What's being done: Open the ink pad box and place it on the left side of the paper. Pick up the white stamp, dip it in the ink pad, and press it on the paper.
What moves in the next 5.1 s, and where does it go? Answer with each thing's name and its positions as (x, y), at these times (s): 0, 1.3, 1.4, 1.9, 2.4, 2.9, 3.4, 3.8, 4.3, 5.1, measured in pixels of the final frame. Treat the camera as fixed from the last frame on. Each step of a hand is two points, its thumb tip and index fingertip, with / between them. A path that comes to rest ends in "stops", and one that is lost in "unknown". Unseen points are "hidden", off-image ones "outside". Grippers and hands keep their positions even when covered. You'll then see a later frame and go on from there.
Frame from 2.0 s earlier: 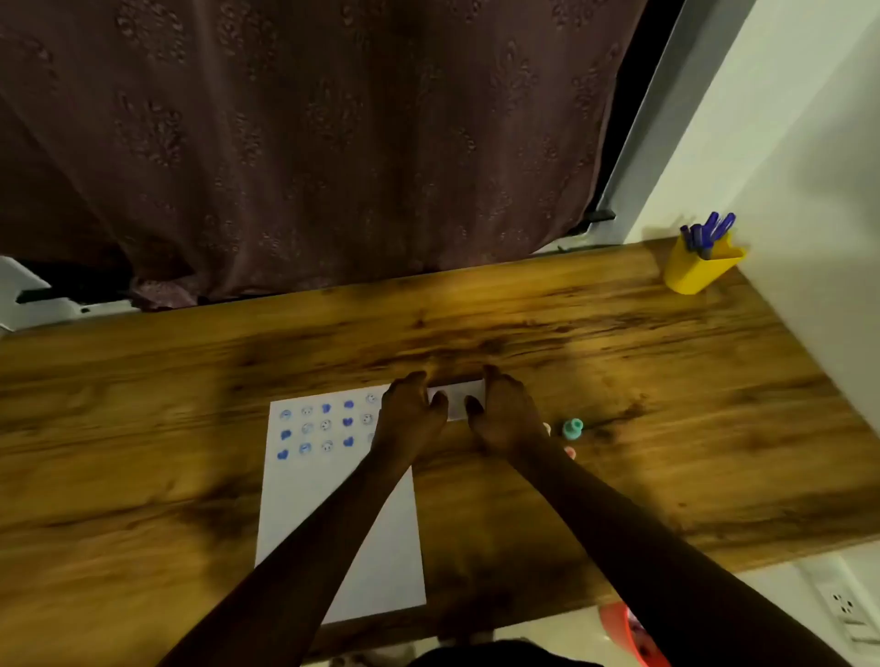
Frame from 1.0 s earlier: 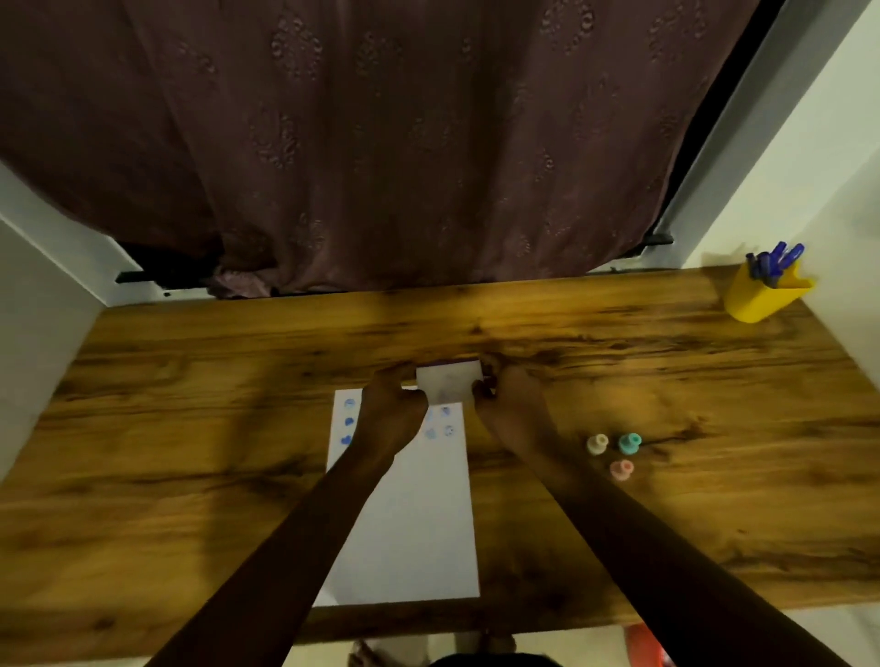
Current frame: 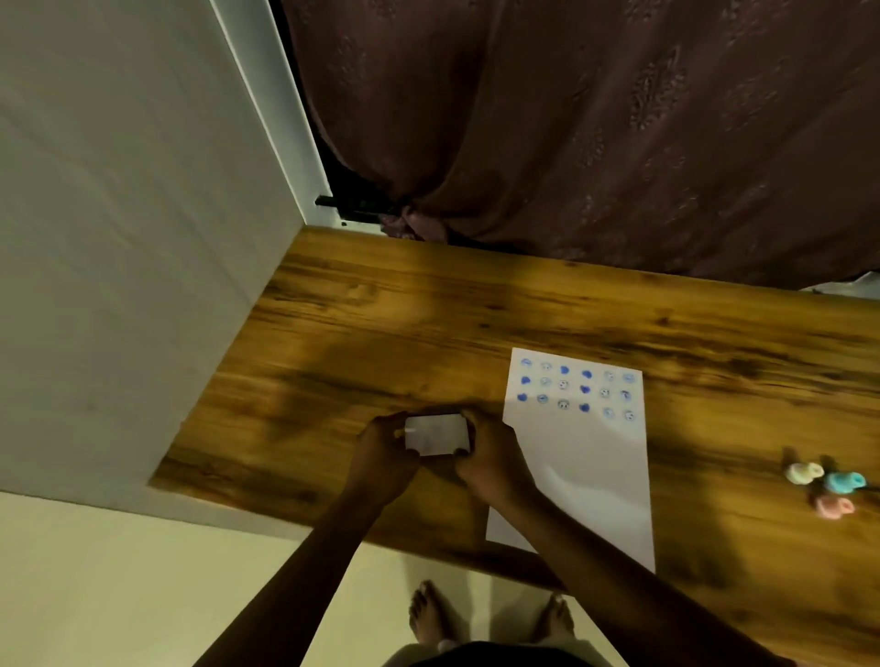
small white stamp: (803, 473) (803, 473) (803, 473) (803, 473) (803, 473) (803, 473) (803, 473) (803, 473) (800, 464) (685, 408)
left hand: (414, 444)/(419, 420) (412, 418)/(415, 416) (409, 411)/(409, 418) (396, 408)/(407, 415) (396, 408)/(407, 412) (443, 392)/(444, 383) (626, 426)/(623, 411) (715, 467)/(713, 451) (748, 467)/(735, 445) (687, 415)/(705, 398)
right hand: (443, 450)/(460, 405) (460, 425)/(457, 408) (461, 413)/(463, 408) (465, 402)/(466, 406) (464, 404)/(472, 404) (505, 386)/(508, 395) (691, 420)/(686, 417) (818, 470)/(817, 443) (813, 462)/(814, 464) (717, 405)/(705, 404)

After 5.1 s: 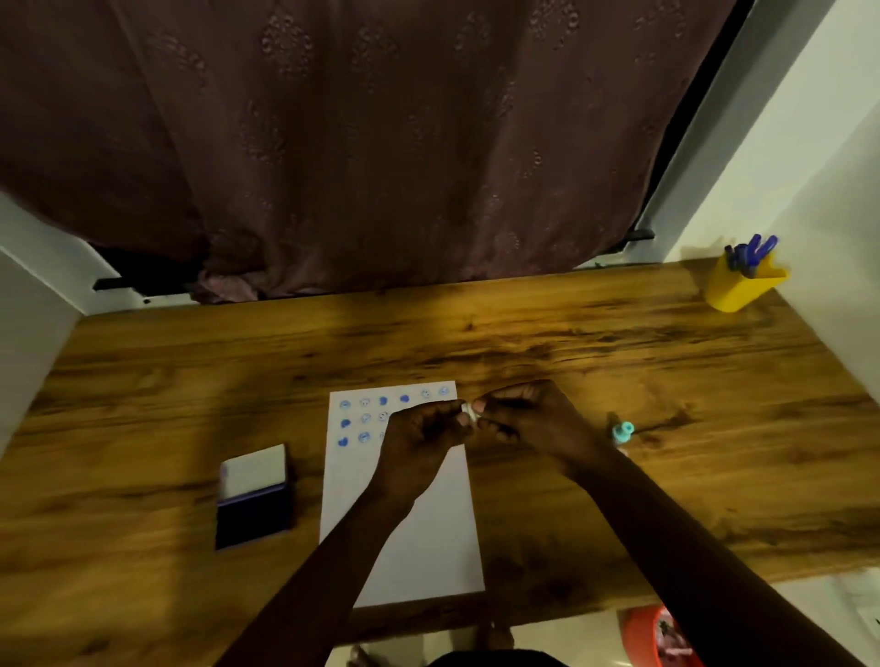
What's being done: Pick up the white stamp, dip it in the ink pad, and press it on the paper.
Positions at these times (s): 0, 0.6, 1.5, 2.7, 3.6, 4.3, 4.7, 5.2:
small white stamp: (470, 411) (337, 427) (269, 517) (344, 457) (340, 460) (389, 480) (444, 493) (528, 514)
left hand: (464, 421)/(470, 402) (269, 447)/(274, 446) (162, 519)/(176, 515) (212, 497)/(222, 492) (224, 489)/(235, 481) (359, 493)/(362, 469) (423, 500)/(430, 474) (503, 513)/(503, 495)
right hand: (480, 405)/(475, 406) (326, 436)/(333, 425) (272, 535)/(267, 515) (332, 463)/(344, 444) (331, 466)/(343, 445) (386, 490)/(383, 470) (447, 500)/(440, 476) (526, 519)/(530, 509)

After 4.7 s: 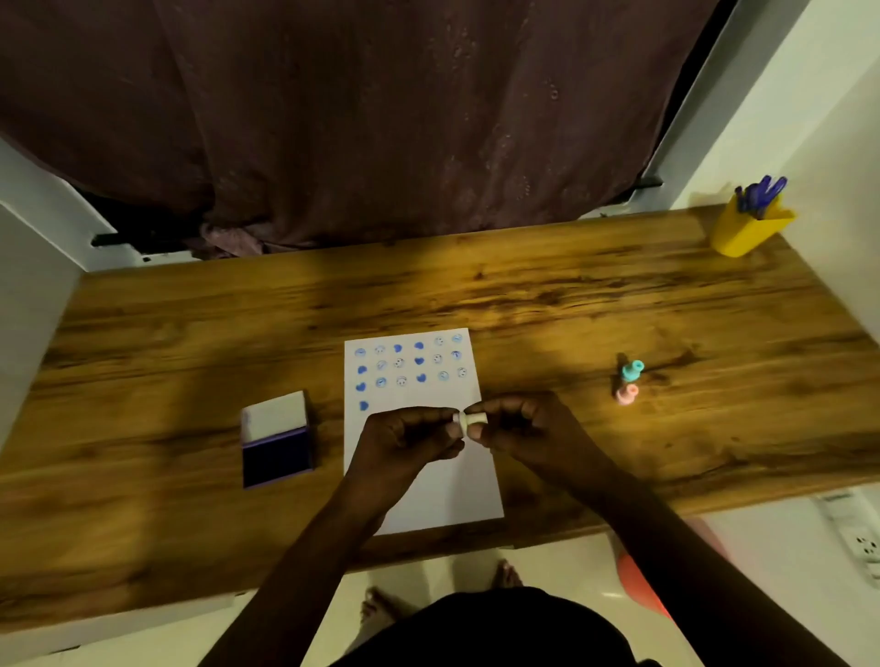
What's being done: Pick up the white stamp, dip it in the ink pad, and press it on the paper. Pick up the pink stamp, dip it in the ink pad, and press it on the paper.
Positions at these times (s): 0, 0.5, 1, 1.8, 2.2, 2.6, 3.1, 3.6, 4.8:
small white stamp: (472, 422) (548, 443) (554, 454) stops
small pink stamp: (627, 393) (627, 393) (627, 393) (614, 389) (510, 405) (455, 403) (318, 435) (288, 448) (305, 420)
left hand: (451, 429)/(458, 403) (525, 442)/(524, 427) (515, 430)/(520, 420) (514, 421)/(517, 409) (505, 410)/(504, 374) (424, 421)/(410, 385) (269, 487)/(268, 470) (214, 509)/(222, 497) (258, 473)/(258, 449)
right hand: (475, 427)/(466, 407) (547, 447)/(550, 439) (551, 466)/(550, 440) (615, 383)/(622, 392) (517, 391)/(516, 403) (453, 414)/(447, 392) (304, 438)/(315, 432) (283, 454)/(287, 438) (290, 425)/(309, 420)

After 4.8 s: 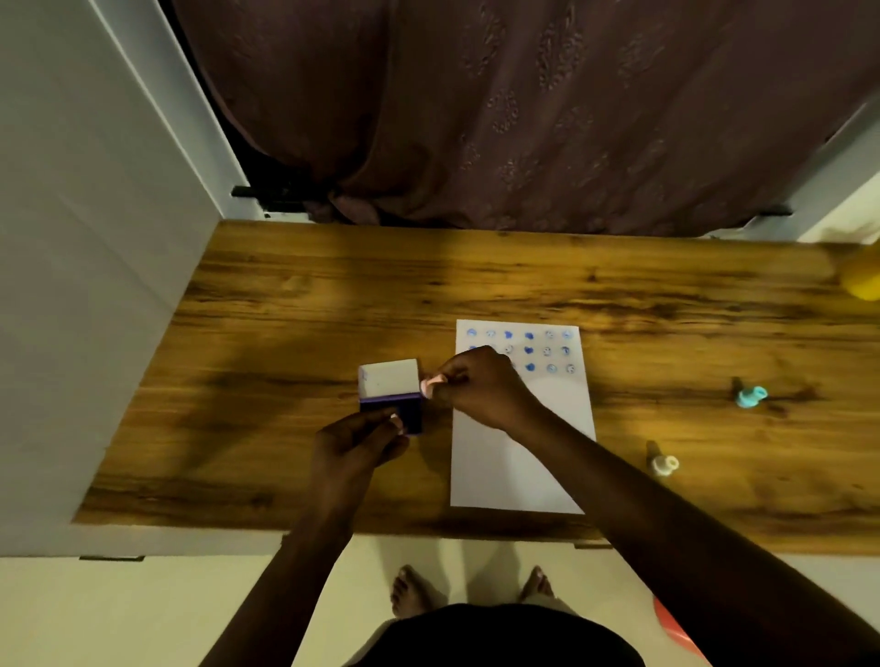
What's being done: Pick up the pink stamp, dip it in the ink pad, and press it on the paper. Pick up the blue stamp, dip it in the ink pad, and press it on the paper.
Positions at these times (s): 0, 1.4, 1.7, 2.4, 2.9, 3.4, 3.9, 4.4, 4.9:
small pink stamp: (433, 385) (493, 379) (502, 354) (596, 427) (659, 447) (719, 461) (702, 467) stops
small turquoise-blue stamp: (751, 396) (751, 396) (751, 396) (751, 396) (751, 396) (751, 396) (751, 396) (754, 395) (717, 370)
left hand: (396, 425)/(396, 403) (441, 417)/(433, 399) (445, 417)/(442, 399) (570, 429)/(569, 395) (650, 445)/(659, 423) (645, 442)/(656, 432) (650, 435)/(659, 427) (658, 426)/(663, 417) (667, 401)/(682, 381)
right hand: (425, 386)/(437, 386) (489, 386)/(497, 370) (495, 354)/(506, 351) (600, 429)/(588, 414) (667, 447)/(652, 440) (719, 460)/(716, 459) (702, 466)/(694, 446) (750, 392)/(771, 385) (733, 364)/(731, 369)

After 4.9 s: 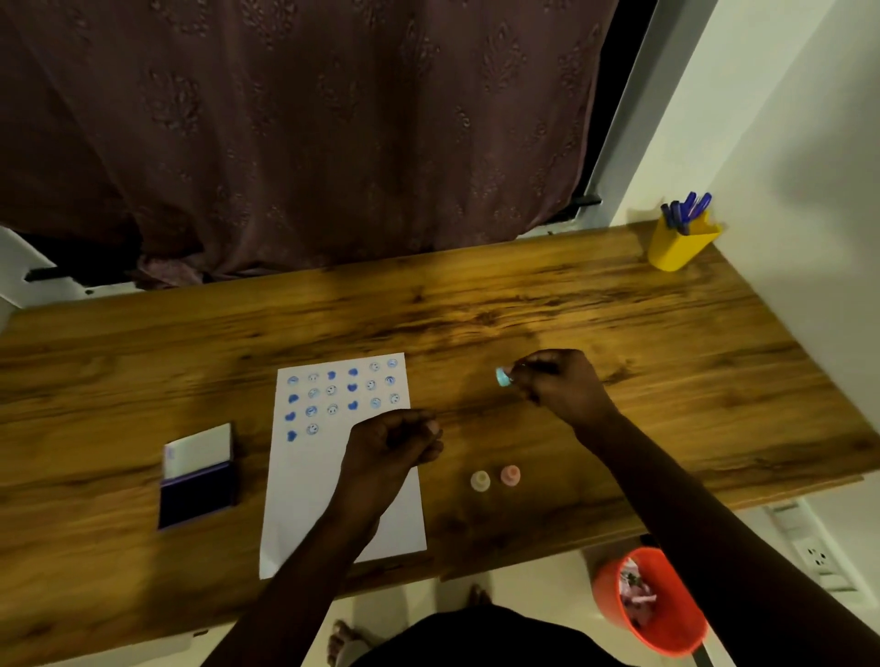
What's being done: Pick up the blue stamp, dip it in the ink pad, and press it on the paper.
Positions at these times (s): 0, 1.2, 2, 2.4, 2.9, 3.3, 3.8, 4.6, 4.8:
small turquoise-blue stamp: (505, 375) (202, 464) (178, 495) (173, 500) (215, 443) (327, 420) (324, 423) (330, 406) (320, 397)
left hand: (433, 425)/(434, 405) (151, 536)/(155, 513) (90, 583)/(100, 565) (92, 563)/(93, 548) (142, 542)/(148, 514) (204, 518)/(197, 498) (212, 503)/(192, 485) (233, 490)/(227, 470) (252, 484)/(257, 463)
right hand: (510, 369)/(511, 374) (190, 473)/(206, 456) (180, 503)/(186, 479) (186, 497)/(183, 487) (205, 451)/(228, 438) (322, 420)/(337, 411) (318, 427)/(332, 414) (321, 408)/(342, 407) (324, 399)/(332, 399)

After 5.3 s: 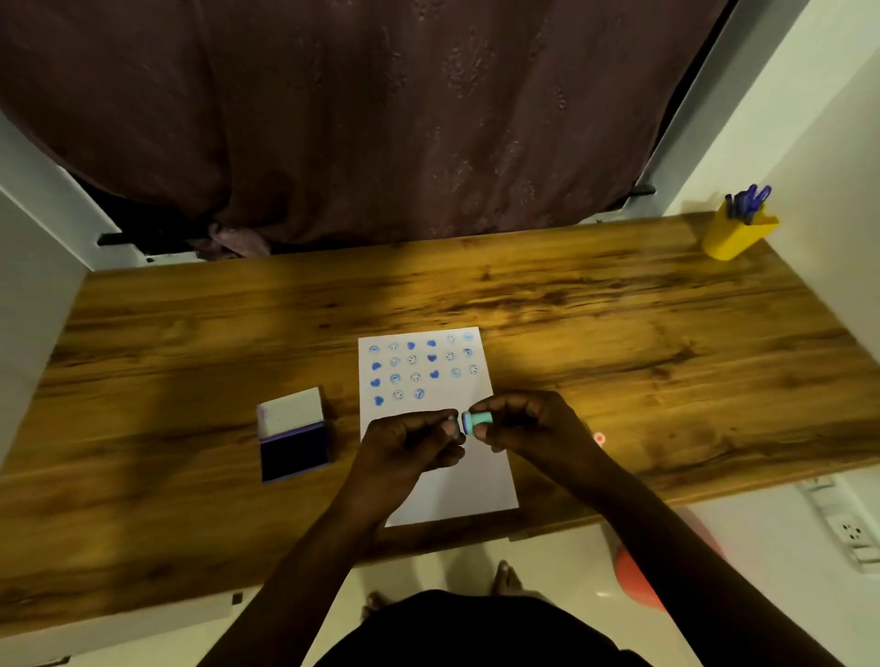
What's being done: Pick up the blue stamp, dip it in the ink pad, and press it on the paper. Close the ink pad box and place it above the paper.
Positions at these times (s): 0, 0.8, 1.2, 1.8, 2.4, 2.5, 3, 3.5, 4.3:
small turquoise-blue stamp: (476, 422) (525, 439) (561, 462) (598, 471) stops
left hand: (453, 423)/(452, 392) (506, 442)/(515, 417) (555, 471)/(553, 444) (541, 454)/(538, 439) (517, 448)/(517, 433) (501, 446)/(498, 429) (336, 460)/(326, 438) (240, 447)/(244, 438) (257, 442)/(267, 432)
right hand: (478, 427)/(470, 408) (528, 447)/(521, 427) (568, 460)/(562, 463) (594, 473)/(599, 468) (589, 447)/(594, 432) (569, 431)/(572, 420) (393, 405)/(391, 399) (322, 402)/(330, 403) (321, 414)/(320, 406)

